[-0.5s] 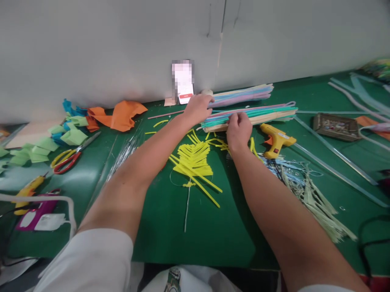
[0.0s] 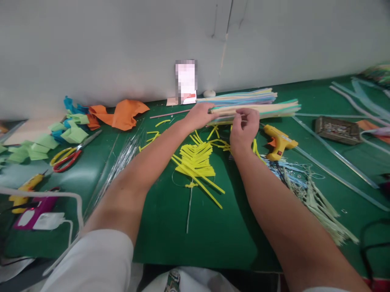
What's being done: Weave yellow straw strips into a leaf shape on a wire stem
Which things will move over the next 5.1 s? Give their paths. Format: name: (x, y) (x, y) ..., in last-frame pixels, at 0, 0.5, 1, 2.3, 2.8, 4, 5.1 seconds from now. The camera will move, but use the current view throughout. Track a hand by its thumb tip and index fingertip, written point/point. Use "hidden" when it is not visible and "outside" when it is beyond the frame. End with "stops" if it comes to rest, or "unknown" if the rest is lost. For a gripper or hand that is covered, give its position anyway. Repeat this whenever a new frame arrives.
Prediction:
left hand: (216, 117)/(216, 113) (218, 102)/(222, 108) (215, 126)/(224, 105) (213, 122)/(222, 104) (211, 118)/(213, 102) (211, 121)/(211, 120) (207, 125)/(208, 119)

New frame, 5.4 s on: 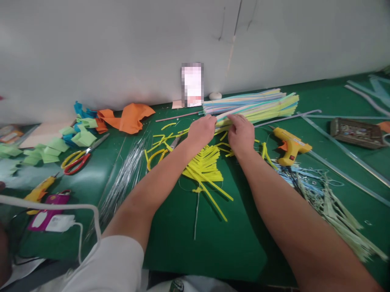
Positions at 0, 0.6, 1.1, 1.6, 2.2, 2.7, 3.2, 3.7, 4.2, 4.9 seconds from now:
long yellow strip: (206, 180) (206, 180) (206, 180) (206, 180) (206, 180) (206, 180) (206, 180) (203, 169) (217, 142) (188, 136)
long yellow strip: (202, 187) (202, 187) (202, 187) (202, 187) (202, 187) (202, 187) (202, 187) (202, 187) (206, 164) (196, 144)
small bunch of yellow strips: hidden hidden (236, 121) (235, 121) (220, 123) (178, 129) (173, 135) (168, 142) stops
left hand: (211, 123)/(213, 124) (210, 128)/(210, 123) (203, 126)/(202, 125) (206, 123)/(203, 121) (183, 123)/(184, 124) (131, 131)/(133, 130) unknown
right hand: (231, 126)/(223, 115) (228, 126)/(221, 117) (227, 126)/(223, 115) (227, 123)/(224, 114) (227, 125)/(226, 114) (228, 125)/(226, 115) (226, 126)/(226, 115) (228, 124)/(227, 114) (238, 113)/(231, 104) (203, 169)/(203, 170)

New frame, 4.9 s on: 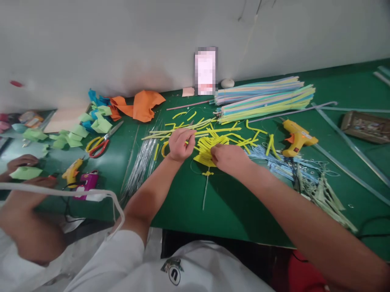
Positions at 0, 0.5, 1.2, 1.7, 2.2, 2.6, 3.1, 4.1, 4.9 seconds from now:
woven yellow leaf on wire stem: (209, 152) (209, 152) (213, 152) (212, 153) (219, 143) (229, 134) (230, 132) (210, 129) (216, 134)
long yellow strip: (207, 131) (223, 132) (241, 133) (217, 116) (172, 126) (176, 136) (190, 138) (187, 141) (187, 138)
left hand: (190, 135)/(193, 131) (195, 135)/(198, 131) (209, 135)/(212, 135) (216, 118)/(217, 120) (183, 134)/(182, 138) (192, 139)/(191, 139) (203, 140)/(200, 135) (208, 142)/(205, 137) (212, 147)/(208, 143)
right hand: (212, 157)/(212, 157) (250, 134)/(250, 134) (218, 148)/(224, 151) (214, 151)/(225, 154) (223, 143)/(227, 144) (235, 137)/(238, 137) (236, 135)/(240, 137) (222, 145)/(224, 146) (222, 150)/(222, 150)

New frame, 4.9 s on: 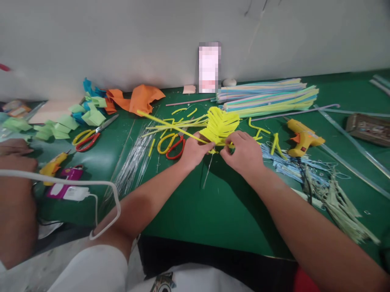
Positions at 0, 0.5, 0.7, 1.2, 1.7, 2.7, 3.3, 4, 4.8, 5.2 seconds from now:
woven yellow leaf on wire stem: (219, 127) (218, 126) (219, 126) (220, 128) (221, 132) (225, 136) (223, 133) (224, 137) stops
long yellow strip: (186, 133) (188, 136) (185, 137) (193, 139) (208, 146) (214, 137) (223, 138) (223, 141) (226, 142) (221, 145)
left hand: (214, 143)/(210, 138) (213, 142)/(208, 138) (213, 142)/(209, 136) (210, 142)/(203, 130) (211, 147)/(210, 143) (217, 142)/(223, 130) (219, 141)/(222, 144) (233, 136)/(230, 129) (229, 129)/(227, 131) (224, 123)/(222, 126)
right hand: (224, 146)/(224, 146) (219, 146)/(218, 148) (217, 147)/(217, 150) (226, 145)/(227, 144) (233, 137)/(236, 136) (227, 140)/(223, 140) (229, 137)/(222, 135) (229, 138)/(225, 142) (211, 153)/(215, 152) (210, 157)/(211, 150)

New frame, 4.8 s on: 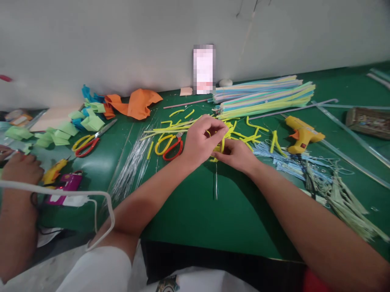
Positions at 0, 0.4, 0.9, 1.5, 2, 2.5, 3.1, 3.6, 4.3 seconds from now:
long yellow strip: (223, 142) (219, 144) (214, 145) (218, 143) (217, 145) (217, 139) (214, 142) (217, 148) (220, 146)
left hand: (225, 128)/(224, 130) (220, 122)/(218, 125) (201, 112)/(200, 115) (217, 117)/(211, 121) (216, 121)/(215, 123) (218, 145)/(214, 146) (211, 140)/(211, 140) (205, 139)/(208, 137) (200, 138)/(203, 135)
right hand: (210, 153)/(214, 152) (209, 157)/(209, 150) (207, 155)/(214, 152) (211, 149)/(209, 144) (212, 149)/(211, 147) (213, 151)/(209, 146) (214, 151)/(212, 151) (219, 152)/(216, 149) (221, 149)/(221, 148)

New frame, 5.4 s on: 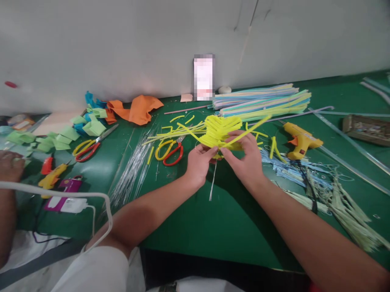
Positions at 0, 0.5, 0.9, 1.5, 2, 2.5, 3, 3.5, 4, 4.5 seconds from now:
woven yellow leaf on wire stem: (221, 132) (218, 123) (221, 126) (224, 127) (226, 127) (230, 126) (231, 125) (231, 124) stops
left hand: (217, 145)/(213, 146) (211, 141)/(204, 146) (215, 142)/(206, 149) (218, 144)/(211, 149) (218, 145)/(212, 148) (206, 137)/(207, 145) (198, 132)/(199, 137) (200, 131)/(196, 135) (199, 129)/(196, 132) (200, 127)/(194, 130)
right hand: (221, 147)/(224, 141) (218, 144)/(219, 147) (213, 147)/(213, 150) (218, 146)/(220, 150) (218, 146)/(220, 147) (218, 146)/(222, 145) (219, 144)/(218, 147) stops

